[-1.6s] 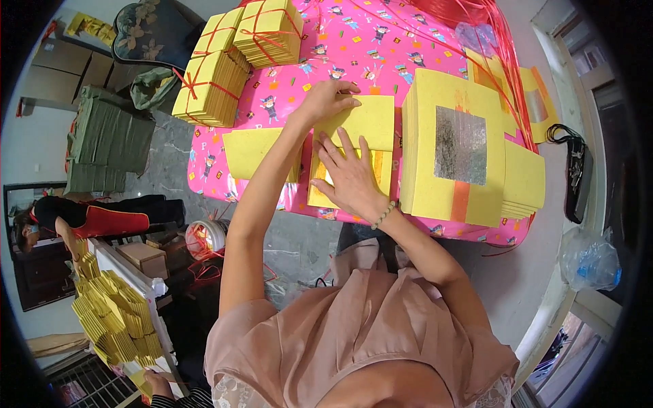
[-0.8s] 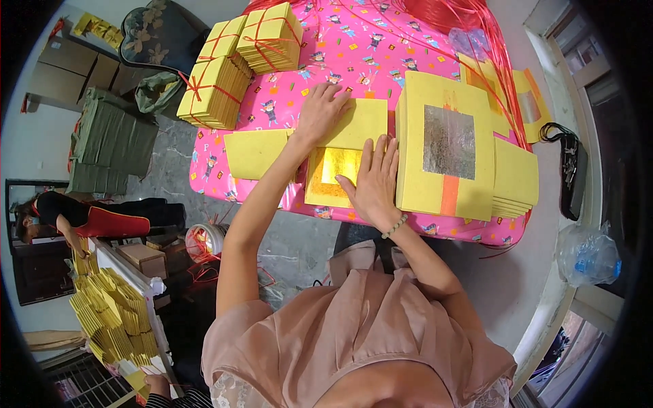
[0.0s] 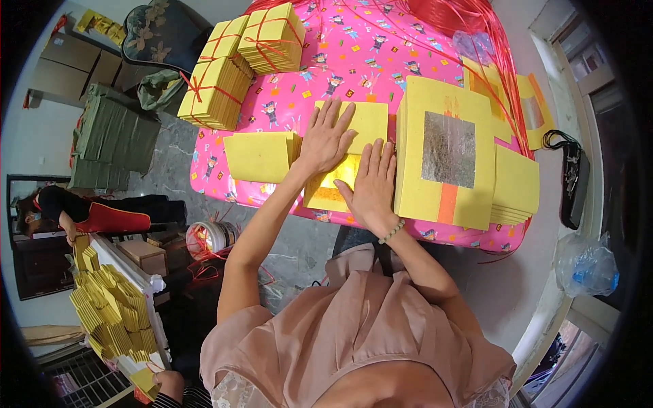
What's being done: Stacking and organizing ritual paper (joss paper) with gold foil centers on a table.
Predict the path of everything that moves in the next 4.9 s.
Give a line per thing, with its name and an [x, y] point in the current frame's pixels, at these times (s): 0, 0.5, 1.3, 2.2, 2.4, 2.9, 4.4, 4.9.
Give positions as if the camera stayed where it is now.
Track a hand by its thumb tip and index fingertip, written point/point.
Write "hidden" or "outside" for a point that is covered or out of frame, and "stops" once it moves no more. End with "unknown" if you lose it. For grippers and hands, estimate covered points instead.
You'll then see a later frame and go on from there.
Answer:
yellow gold-foil joss paper sheets: [358, 128] [347, 125] [349, 115] [244, 155] [254, 154] [266, 155] [275, 156] [272, 156]
left hand: [353, 132]/[350, 105] [340, 163]/[332, 148] [334, 138]/[328, 134] [233, 176]/[231, 168] [239, 174]/[238, 170] [249, 169]/[248, 169] [278, 166]/[267, 148] [271, 160]/[263, 144]

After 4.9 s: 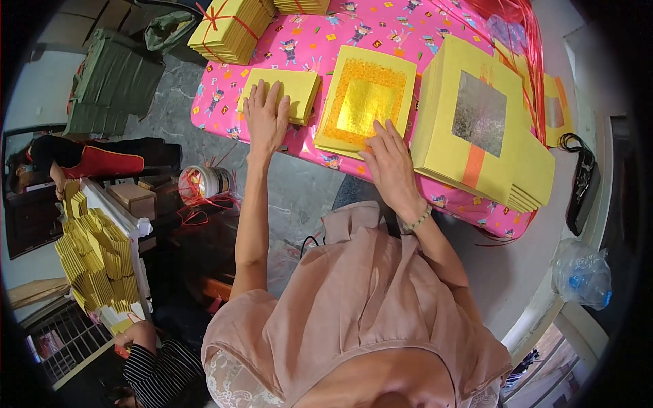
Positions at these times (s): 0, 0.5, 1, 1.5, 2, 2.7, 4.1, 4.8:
yellow gold-foil joss paper sheets: [286, 93] [272, 86] stops
yellow gold-foil joss paper sheets: [366, 103] [369, 103] [367, 102] [367, 103] [369, 100] [371, 99] [378, 72] [377, 71]
left hand: [283, 98]/[277, 81] [345, 161]/[346, 141] [347, 146]/[346, 135] [344, 156]/[350, 138] [344, 153]/[350, 135] [343, 128]/[348, 118] [367, 58]/[365, 52] [368, 59]/[371, 54]
right hand: [363, 153]/[372, 145] [363, 155]/[371, 143] [364, 150]/[372, 137] [370, 162]/[372, 135] [367, 158]/[370, 134] [366, 139]/[373, 124] [340, 114]/[359, 78] [340, 109]/[359, 76]

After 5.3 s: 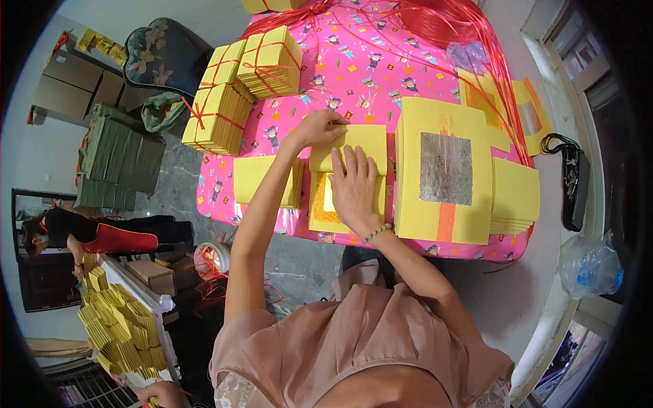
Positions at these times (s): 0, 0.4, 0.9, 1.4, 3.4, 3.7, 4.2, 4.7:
yellow gold-foil joss paper sheets: [350, 146] [350, 147] [351, 147] [351, 147] [355, 149] [355, 150] [354, 140] [297, 131]
left hand: [343, 130]/[344, 123] [345, 130]/[345, 123] [346, 130]/[345, 123] [346, 132]/[344, 124] [353, 169]/[352, 141] [358, 175]/[351, 139] [349, 162]/[349, 133] [296, 160]/[303, 155]
right hand: [332, 177]/[337, 150] [325, 186]/[331, 154] [317, 198]/[327, 161] unknown

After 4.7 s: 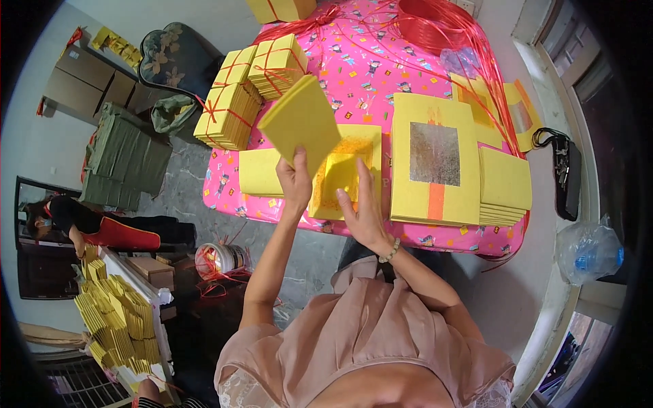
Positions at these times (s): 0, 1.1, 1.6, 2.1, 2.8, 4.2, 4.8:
yellow gold-foil joss paper sheets: [300, 124] [282, 149] [255, 166] [274, 172] [276, 174] [271, 171] [271, 171]
left hand: [299, 150]/[305, 147] [283, 179]/[286, 165] [248, 190]/[254, 162] [262, 190]/[272, 167] [282, 196]/[279, 171] [293, 197]/[307, 183] [300, 199]/[304, 181]
right hand: [339, 193]/[361, 159] [347, 186]/[351, 169] [346, 194]/[348, 182] [352, 195]/[352, 185] [353, 195]/[355, 185] [354, 197]/[354, 188] [352, 201]/[352, 190]

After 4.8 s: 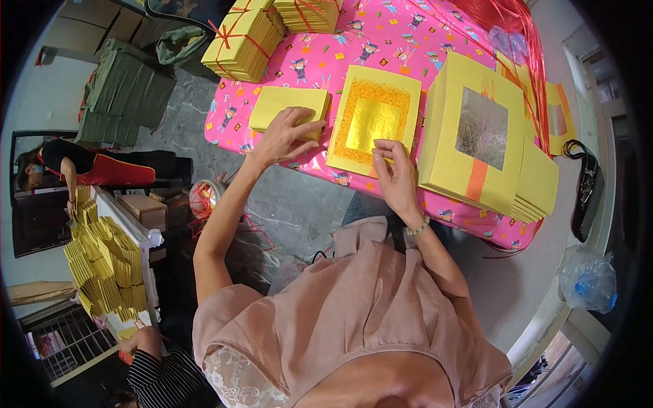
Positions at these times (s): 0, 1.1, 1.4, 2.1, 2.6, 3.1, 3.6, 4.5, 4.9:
yellow gold-foil joss paper sheets: [374, 120] [376, 121] [376, 122] [377, 123] [376, 120] [377, 112] [379, 91] stops
left hand: [316, 143]/[324, 124] [354, 179]/[358, 156] [352, 171]/[354, 157] [354, 165]/[353, 156] [353, 163]/[354, 154] [352, 135]/[351, 116] [364, 85]/[359, 65] [369, 77]/[369, 65] [369, 78]/[369, 71]
right hand: [376, 155]/[378, 143] [376, 179]/[377, 161] [379, 172]/[379, 161] [380, 169]/[381, 160] [375, 170]/[378, 157] [378, 146]/[381, 130] [351, 141]/[365, 104] [349, 123]/[369, 93] [356, 117]/[368, 92]

